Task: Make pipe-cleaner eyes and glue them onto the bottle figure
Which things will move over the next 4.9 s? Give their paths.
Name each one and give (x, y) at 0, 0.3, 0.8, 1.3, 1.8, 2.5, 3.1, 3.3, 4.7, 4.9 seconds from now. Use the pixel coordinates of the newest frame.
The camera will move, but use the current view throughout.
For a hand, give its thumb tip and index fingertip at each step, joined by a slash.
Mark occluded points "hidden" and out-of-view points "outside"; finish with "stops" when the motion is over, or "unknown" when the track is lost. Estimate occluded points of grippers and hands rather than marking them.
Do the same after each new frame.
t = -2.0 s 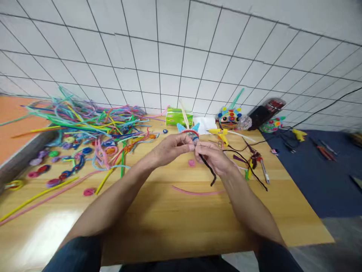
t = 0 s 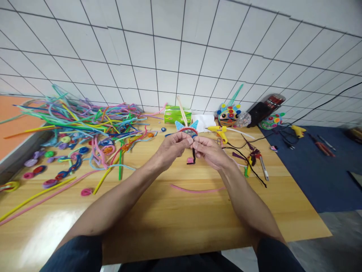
black pipe cleaner: (193, 153) (192, 154) (203, 157) (199, 151) (195, 153) (199, 153) (194, 145) stops
left hand: (198, 139)/(189, 143) (195, 140)/(187, 146) (199, 145)/(192, 147) (194, 135)/(189, 143) (199, 139)/(190, 144) (195, 146)/(189, 147) (195, 146)/(192, 147) (192, 143)/(189, 147) (194, 144)/(193, 146) (191, 141)/(191, 145)

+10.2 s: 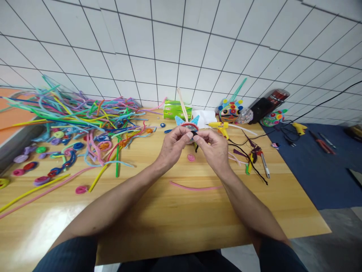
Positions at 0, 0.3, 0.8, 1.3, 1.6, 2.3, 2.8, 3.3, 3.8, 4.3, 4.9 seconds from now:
left hand: (196, 133)/(190, 137) (196, 138)/(194, 139) (196, 132)/(189, 138) (196, 128)/(190, 139) (194, 139)/(190, 141) (198, 133)/(190, 138) (195, 139)/(190, 141) (192, 140)/(192, 143) (198, 139)/(194, 139) (197, 136)/(192, 139) (195, 137)/(193, 140)
right hand: (196, 136)/(194, 138) (197, 139)/(197, 142) (197, 138)/(194, 137) (197, 137)/(195, 140) (195, 141)/(194, 142) (196, 138)/(195, 140) (196, 140)/(195, 143) (198, 141)/(196, 145) (199, 139)/(199, 143) stops

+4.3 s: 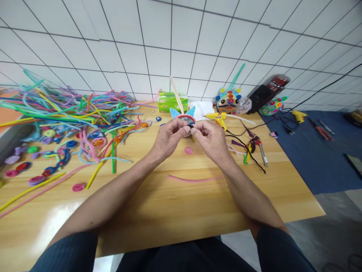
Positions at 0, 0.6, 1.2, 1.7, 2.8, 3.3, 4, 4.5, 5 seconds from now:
black pipe cleaner: (191, 128) (191, 129) (191, 129) (190, 129) (187, 129) (188, 131) (190, 133) (193, 133) (203, 151)
left hand: (192, 127)/(187, 130) (190, 129)/(189, 132) (188, 129)/(187, 132) (193, 131)/(189, 132) (188, 128)/(184, 132) (189, 127)/(185, 132) (194, 130)/(188, 134) (191, 131)/(187, 136) (206, 150)/(199, 152)
right hand: (193, 129)/(194, 133) (194, 131)/(194, 134) (195, 129)/(193, 133) (194, 129)/(194, 132) (189, 130)/(188, 128) (189, 131)/(189, 128) (192, 127)/(192, 131) (200, 129)/(197, 130) (207, 147)/(206, 152)

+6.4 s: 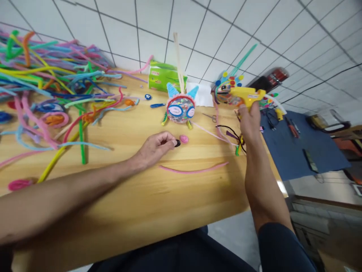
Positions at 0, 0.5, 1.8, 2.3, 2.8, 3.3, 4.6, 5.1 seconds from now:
large yellow hot glue gun: (247, 96) (207, 131) (203, 134) (203, 134) (203, 134) (203, 134) hidden (235, 112)
right hand: (239, 105)/(240, 99) (198, 136)/(208, 135) (201, 138)/(206, 137) stops

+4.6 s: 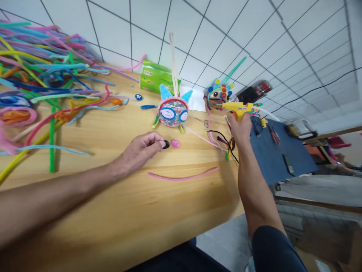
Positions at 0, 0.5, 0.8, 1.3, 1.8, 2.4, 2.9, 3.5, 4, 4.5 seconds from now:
left hand: (166, 145)/(161, 149) (167, 144)/(162, 148) (167, 144)/(162, 148) (166, 143)/(162, 146) (168, 145)/(165, 149) (168, 150)/(166, 154) stops

